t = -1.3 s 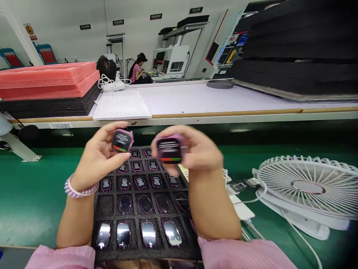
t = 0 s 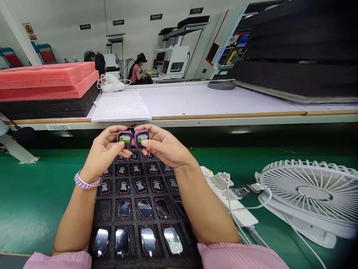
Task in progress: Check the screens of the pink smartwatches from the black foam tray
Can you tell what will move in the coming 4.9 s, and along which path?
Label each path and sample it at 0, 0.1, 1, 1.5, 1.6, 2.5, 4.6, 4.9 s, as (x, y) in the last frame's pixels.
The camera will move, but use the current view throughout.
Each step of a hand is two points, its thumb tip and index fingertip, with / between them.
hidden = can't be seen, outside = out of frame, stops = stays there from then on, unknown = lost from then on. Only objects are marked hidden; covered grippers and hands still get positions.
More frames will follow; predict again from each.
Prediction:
pink smartwatch: (125, 139) (125, 139) (122, 120) (120, 80) (119, 76) (121, 129) (70, 160) (117, 176)
pink smartwatch: (142, 139) (142, 139) (138, 119) (145, 79) (144, 75) (139, 130) (187, 142) (131, 175)
left hand: (127, 142)/(126, 129) (127, 140)/(126, 129) (120, 122)/(121, 107) (133, 93)/(120, 55) (134, 88)/(120, 50) (132, 137)/(121, 114) (61, 167)/(68, 146) (121, 186)/(119, 164)
right hand: (139, 142)/(135, 130) (138, 141)/(135, 131) (141, 108)/(132, 109) (141, 82)/(136, 63) (142, 90)/(137, 58) (140, 143)/(134, 117) (171, 143)/(159, 135) (130, 184)/(127, 165)

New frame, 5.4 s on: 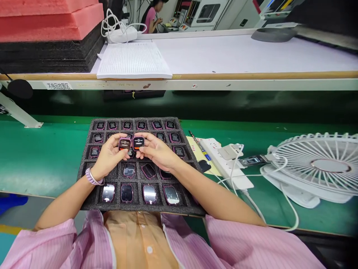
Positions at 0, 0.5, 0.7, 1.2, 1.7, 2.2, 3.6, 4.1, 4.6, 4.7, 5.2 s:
right hand: (138, 151)/(135, 136) (139, 149)/(135, 139) (137, 148)/(135, 140) (136, 144)/(135, 142) (137, 150)/(135, 141) (137, 154)/(134, 140) (137, 147)/(134, 139) (138, 145)/(135, 139) (137, 148)/(136, 140) (137, 151)/(136, 140) (137, 154)/(137, 139)

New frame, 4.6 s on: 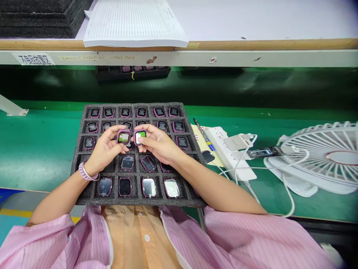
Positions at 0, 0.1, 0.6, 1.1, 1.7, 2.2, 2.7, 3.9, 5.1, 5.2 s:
pink smartwatch: (124, 137) (123, 136) (122, 136) (122, 136) (122, 136) (122, 136) (122, 136) (89, 162) (86, 140) (86, 140)
pink smartwatch: (140, 137) (140, 137) (141, 136) (146, 139) (144, 135) (143, 135) (145, 137) (104, 163) hidden hidden
pink smartwatch: (128, 161) (128, 161) (128, 161) (128, 161) (128, 161) (128, 161) (128, 161) hidden (122, 128) (119, 122)
pink smartwatch: (148, 162) (148, 162) (148, 162) (148, 162) (148, 162) (148, 162) (148, 162) hidden (137, 136) (138, 133)
left hand: (125, 146)/(124, 128) (124, 146)/(123, 127) (124, 146)/(123, 126) (124, 146)/(124, 127) (125, 146)/(124, 127) (125, 146)/(123, 127) (123, 138)/(122, 127) (88, 170)/(89, 152) (124, 131)/(122, 130) (123, 121)/(118, 121)
right hand: (135, 140)/(135, 130) (135, 143)/(134, 130) (136, 147)/(136, 129) (140, 128)/(143, 133) (139, 142)/(139, 128) (139, 141)/(139, 128) (139, 132)/(142, 130) (104, 170)/(100, 154) (137, 140)/(135, 140) (135, 136)/(134, 136)

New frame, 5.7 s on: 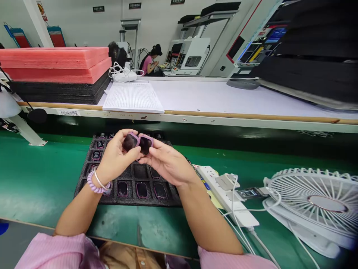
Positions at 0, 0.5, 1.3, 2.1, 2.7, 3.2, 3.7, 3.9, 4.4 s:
pink smartwatch: (145, 144) (152, 141) stops
left hand: (141, 149)/(137, 133) (140, 146)/(137, 132) (137, 149)/(137, 133) (138, 146)/(135, 131) (137, 144)/(135, 129) stops
right hand: (146, 147)/(139, 137) (152, 147)/(145, 135) (157, 148)/(144, 137) (155, 145)/(147, 134) (154, 144)/(149, 132) stops

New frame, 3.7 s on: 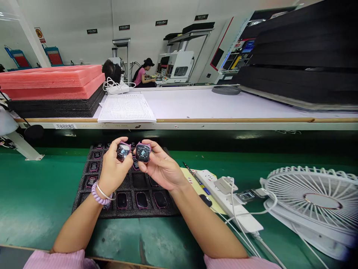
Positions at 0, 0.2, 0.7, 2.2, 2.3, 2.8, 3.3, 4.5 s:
pink smartwatch: (124, 150) (123, 150) (123, 151) (132, 149) (132, 149) (133, 150) (133, 150) (135, 152)
pink smartwatch: (143, 152) (143, 152) (143, 153) (148, 149) (148, 150) (148, 150) stops
left hand: (129, 154)/(128, 140) (130, 154)/(127, 139) (131, 154)/(128, 139) (134, 152)/(132, 139) (135, 152)/(132, 139) (137, 154)/(133, 141) (137, 153)/(133, 140) (135, 152)/(136, 142)

